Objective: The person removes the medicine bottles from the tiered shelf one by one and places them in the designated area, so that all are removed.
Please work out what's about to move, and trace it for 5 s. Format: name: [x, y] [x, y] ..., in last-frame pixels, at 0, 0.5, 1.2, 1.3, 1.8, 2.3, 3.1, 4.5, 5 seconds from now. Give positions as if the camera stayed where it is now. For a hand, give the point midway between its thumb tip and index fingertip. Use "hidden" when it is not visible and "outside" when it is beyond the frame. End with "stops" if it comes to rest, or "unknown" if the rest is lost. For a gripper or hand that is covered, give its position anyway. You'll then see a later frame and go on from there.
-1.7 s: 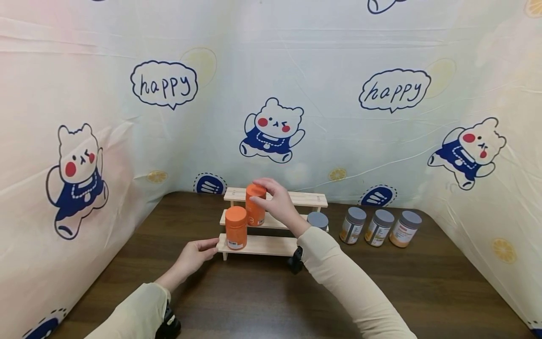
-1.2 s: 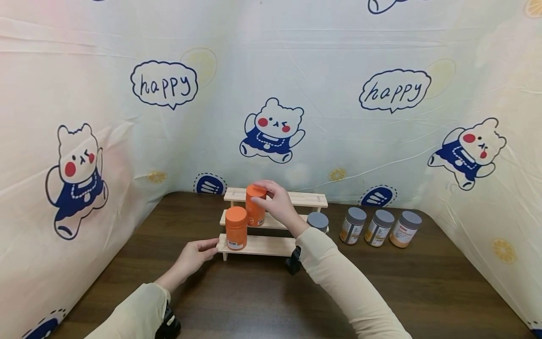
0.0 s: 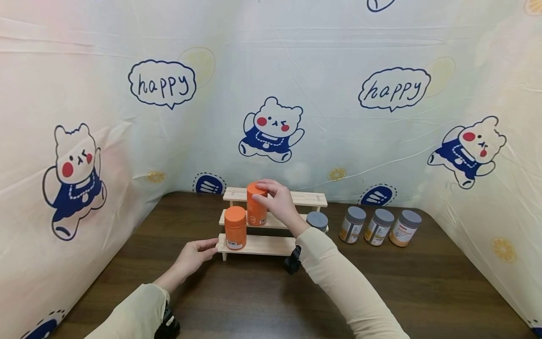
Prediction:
orange medicine bottle: [257, 203] [268, 196] [312, 187] [320, 189] [346, 203] [356, 224] [355, 244] [358, 247] [358, 248]
right hand: [245, 190] [258, 181] [308, 171] [315, 173] [346, 189] [353, 210] [352, 231] [354, 231] [349, 215]

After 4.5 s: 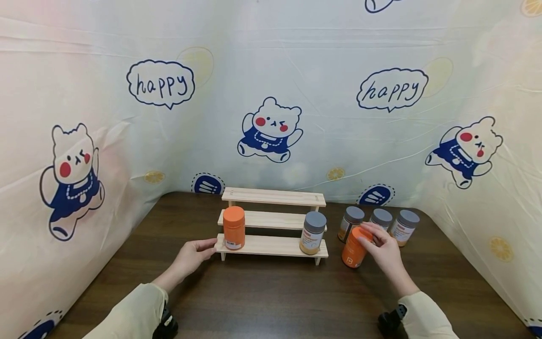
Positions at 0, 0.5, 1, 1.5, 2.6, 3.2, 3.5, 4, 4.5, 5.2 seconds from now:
gray-capped medicine bottle: [313, 233] [313, 233] [313, 233] [313, 233] [313, 233] [313, 232] [322, 220] [353, 205] [382, 207] [396, 229]
right hand: [353, 231] [348, 215] [328, 211] [312, 215] [306, 223] [306, 221] [317, 208] [352, 189] [383, 190] [393, 214]

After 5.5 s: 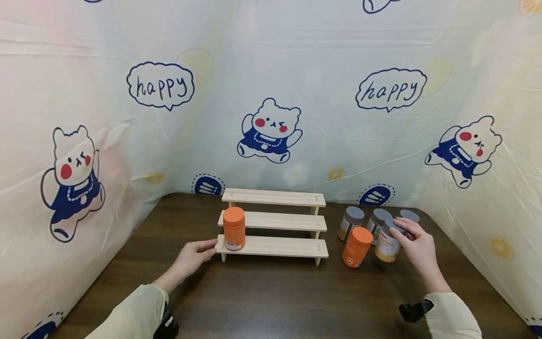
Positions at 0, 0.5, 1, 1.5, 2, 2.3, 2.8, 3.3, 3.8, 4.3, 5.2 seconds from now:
right hand: [386, 225] [382, 232] [382, 236] [383, 237] [388, 228] [383, 210] [338, 192] [296, 191] [261, 196] [236, 205] [222, 217]

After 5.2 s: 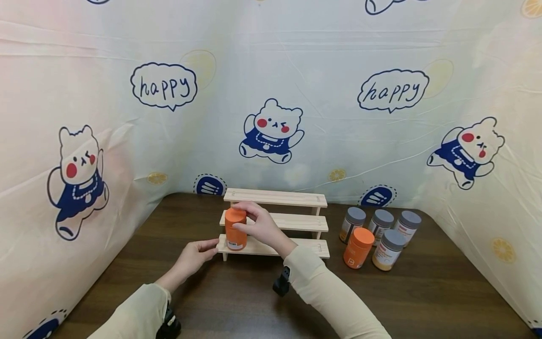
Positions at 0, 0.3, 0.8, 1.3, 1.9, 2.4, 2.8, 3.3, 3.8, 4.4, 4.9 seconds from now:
orange medicine bottle: [236, 229] [236, 229] [237, 228] [242, 228] [261, 217] [294, 204] [326, 197] [373, 194] [411, 201] [428, 226] [420, 246]
right hand: [224, 216] [224, 220] [224, 220] [229, 218] [251, 207] [287, 192] [322, 185] [373, 180] [412, 185] [431, 211] [420, 231]

